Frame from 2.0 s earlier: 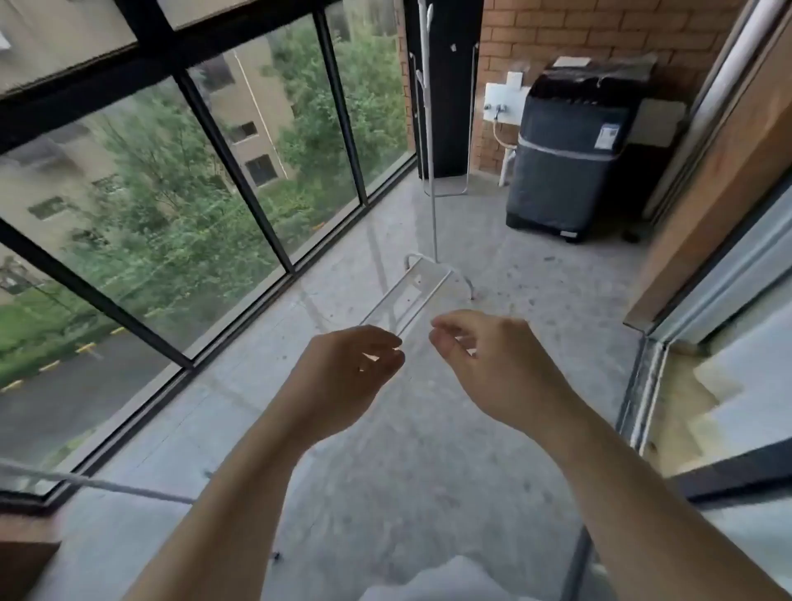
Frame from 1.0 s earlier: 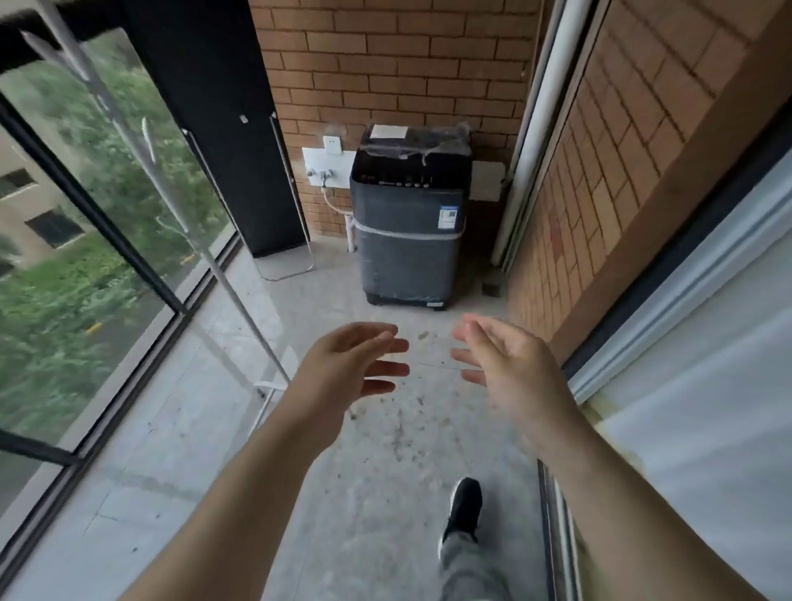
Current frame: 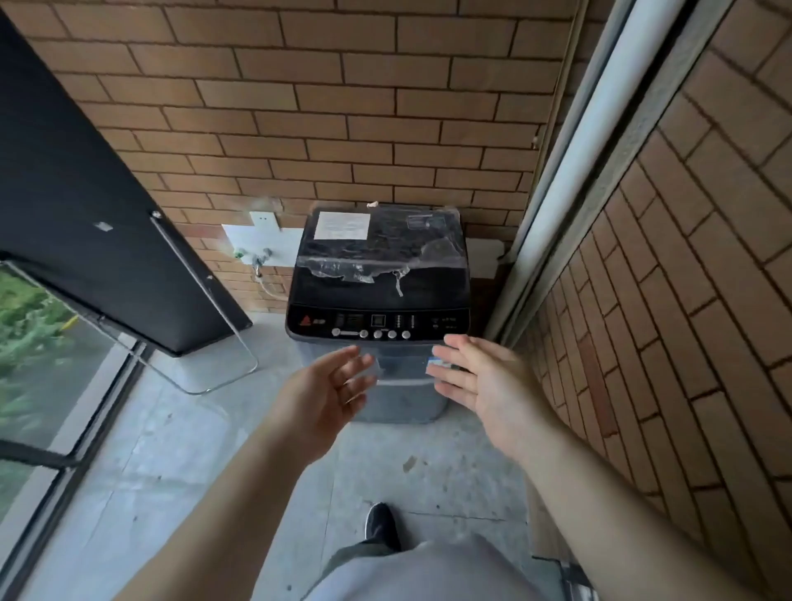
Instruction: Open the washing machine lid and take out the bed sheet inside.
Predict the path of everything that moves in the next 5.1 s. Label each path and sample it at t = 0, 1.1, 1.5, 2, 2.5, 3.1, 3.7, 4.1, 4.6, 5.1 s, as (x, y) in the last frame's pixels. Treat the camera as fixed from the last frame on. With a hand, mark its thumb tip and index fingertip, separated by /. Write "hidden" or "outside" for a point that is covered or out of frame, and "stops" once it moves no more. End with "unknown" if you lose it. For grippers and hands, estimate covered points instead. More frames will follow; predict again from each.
dark translucent washing machine lid: (384, 254) (381, 245) (380, 249) (380, 245) (377, 217) (375, 155) (379, 138) (379, 117) stops
left hand: (354, 354)/(363, 349) (338, 273)/(345, 279) (339, 289)/(350, 279) (337, 284)/(344, 266) (343, 244)/(342, 222) (336, 142)/(332, 137) (333, 170)/(339, 147) (338, 247)/(344, 242) (343, 288)/(336, 297) (340, 294)/(333, 303)
right hand: (457, 338)/(444, 339) (410, 266)/(411, 269) (399, 277)/(405, 277) (394, 282)/(405, 270) (393, 249)/(408, 230) (402, 145)/(413, 144) (404, 146)/(406, 92) (404, 215)/(398, 191) (404, 304)/(402, 308) (395, 319)/(392, 310)

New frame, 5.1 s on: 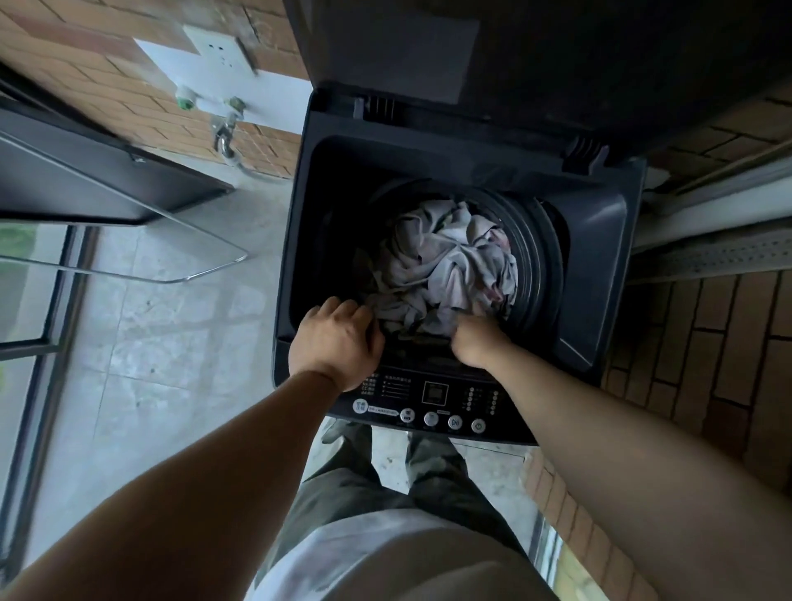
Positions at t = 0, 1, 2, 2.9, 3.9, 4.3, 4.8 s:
white floral bed sheet: (443, 270) (466, 291) (538, 336) (528, 295) (493, 336) (464, 283) (463, 323)
left hand: (372, 326)/(357, 333) (472, 306)/(427, 257) unknown
right hand: (456, 338)/(451, 305) (523, 290)/(499, 259) (784, 145)/(776, 264) unknown

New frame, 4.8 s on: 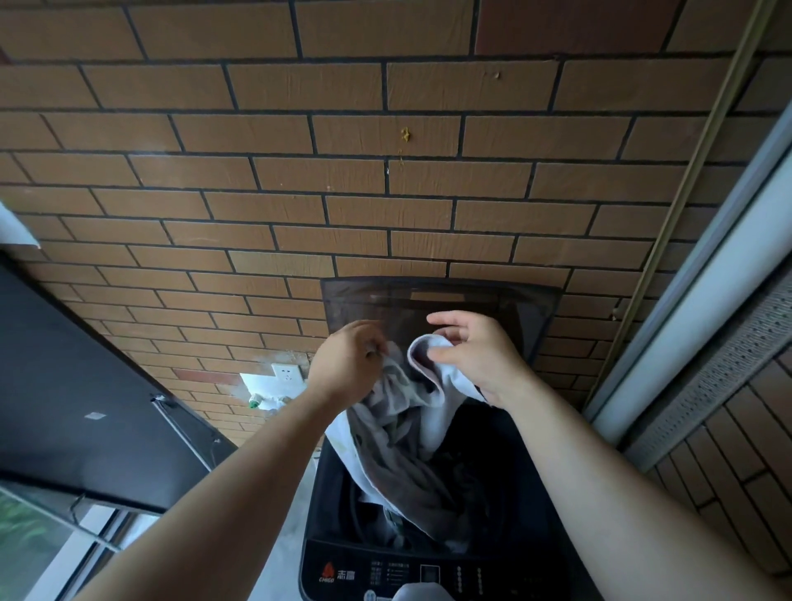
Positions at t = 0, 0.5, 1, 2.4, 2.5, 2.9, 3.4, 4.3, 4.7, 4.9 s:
white floral bed sheet: (402, 434) (399, 433) (395, 424) (391, 422) (392, 422) (393, 428) (393, 439) (399, 418) (400, 425) (401, 433)
left hand: (366, 351)/(386, 354) (343, 347)/(355, 345) (346, 346)/(354, 344) (349, 323)/(352, 336) (357, 325)/(355, 337) (358, 322)/(353, 339) (347, 312)/(347, 336) (369, 326)/(355, 335) (358, 359)/(353, 369) (372, 357)/(371, 355)
right hand: (429, 353)/(425, 322) (465, 347)/(480, 386) (465, 344)/(444, 343) (407, 350)/(437, 364) (418, 359)/(433, 361) (380, 372)/(411, 369) (378, 410)/(401, 393) (391, 340)/(404, 342) (385, 352)/(409, 301) (383, 372)/(409, 367)

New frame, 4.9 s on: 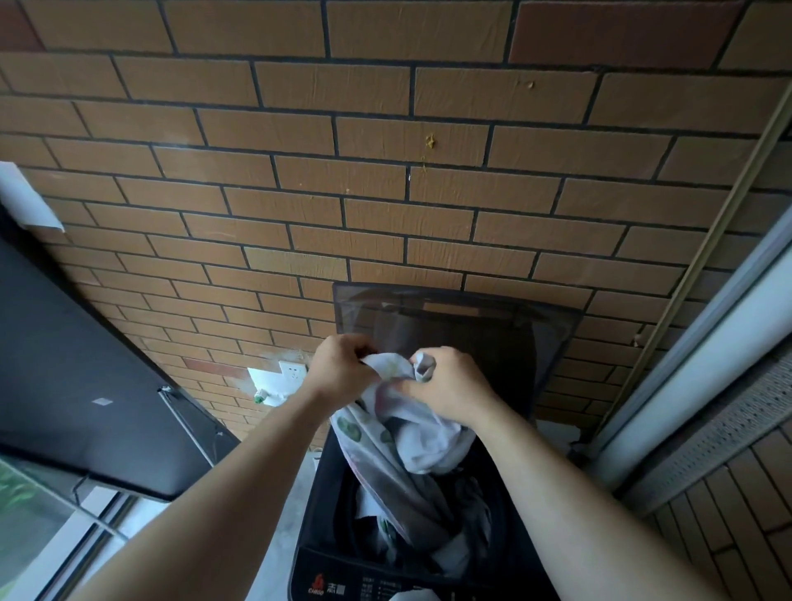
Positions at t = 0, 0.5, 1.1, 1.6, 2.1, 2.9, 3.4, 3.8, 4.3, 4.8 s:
white floral bed sheet: (402, 452) (430, 436) (424, 444) (428, 424) (419, 460) (419, 450) (428, 432) (419, 451) (427, 431) (426, 454)
left hand: (379, 369)/(377, 367) (383, 396)/(386, 407) (419, 312)/(422, 323) (390, 385)/(382, 391) (403, 323)/(427, 315) (405, 335)/(386, 343) (411, 400)/(395, 387) (392, 335)/(409, 331) (385, 360)/(376, 340) (410, 342)/(397, 335)
right hand: (388, 387)/(416, 384) (438, 330)/(452, 349) (417, 377)/(416, 357) (436, 340)/(449, 311) (389, 404)/(400, 382) (422, 410)/(416, 336) (454, 347)/(452, 333) (430, 413)/(441, 317) (456, 323)/(464, 320) (410, 409)/(411, 378)

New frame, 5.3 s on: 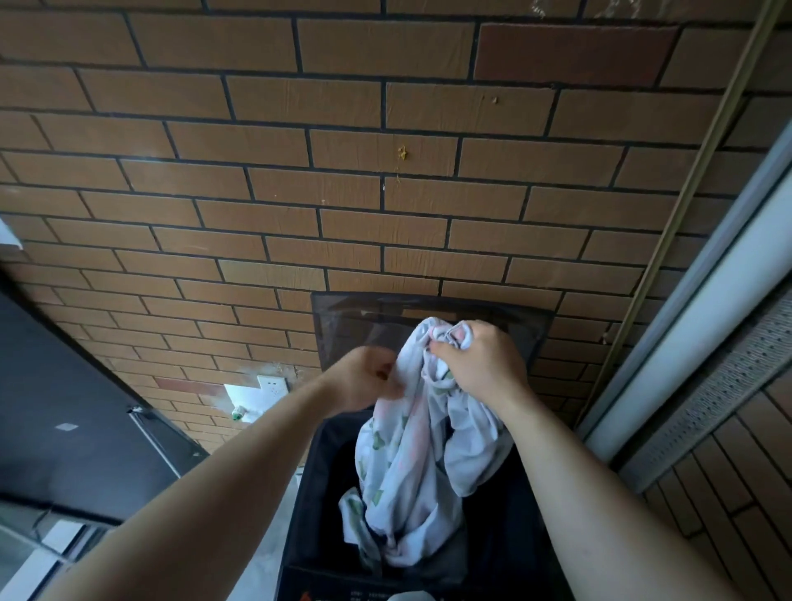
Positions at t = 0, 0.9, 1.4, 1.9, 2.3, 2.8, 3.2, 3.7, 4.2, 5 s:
white floral bed sheet: (423, 444) (422, 446) (411, 461) (413, 453) (411, 456) (410, 466) (418, 457) (423, 465) (423, 463) (414, 450)
left hand: (399, 390)/(392, 387) (388, 398)/(371, 402) (376, 336)/(409, 342) (382, 376)/(386, 354) (364, 364)/(357, 369) (392, 376)/(406, 340) (340, 409)/(347, 407) (408, 323)/(420, 326) (421, 397)/(430, 343) (409, 414)/(406, 349)
right hand: (436, 340)/(463, 357) (442, 349)/(459, 353) (411, 397)/(414, 333) (437, 361)/(453, 365) (427, 386)/(421, 339) (396, 400)/(404, 381) (425, 373)/(442, 372) (402, 401)/(422, 339) (405, 384)/(412, 360) (454, 328)/(451, 326)

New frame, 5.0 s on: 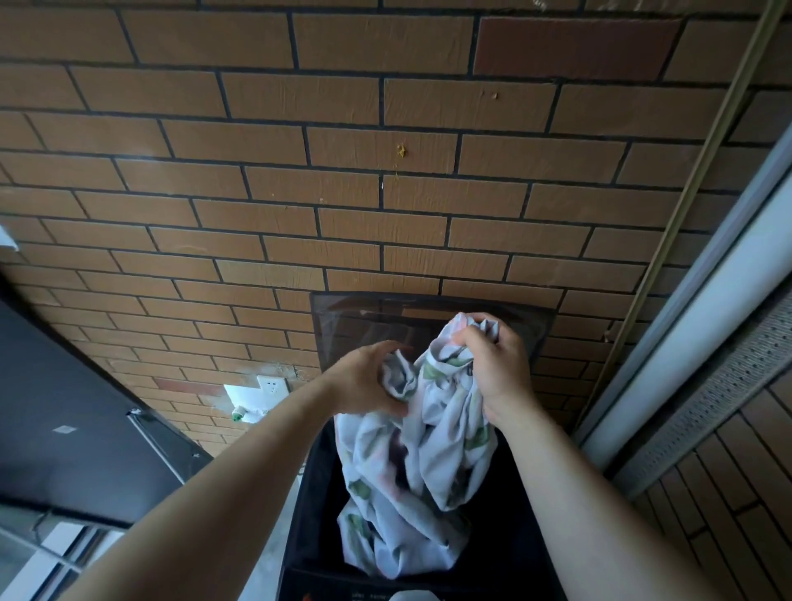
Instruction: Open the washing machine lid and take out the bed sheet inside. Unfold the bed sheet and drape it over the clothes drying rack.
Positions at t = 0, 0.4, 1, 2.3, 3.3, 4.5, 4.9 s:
white floral bed sheet: (415, 452) (417, 448) (400, 387) (349, 394) hidden hidden hidden
left hand: (409, 416)/(406, 350) (410, 424)/(411, 385) (390, 255)/(376, 269) (336, 291)/(320, 281) unknown
right hand: (455, 329)/(452, 327) (466, 321)/(461, 323) (476, 305)/(479, 323) (350, 441)/(337, 363) outside outside outside

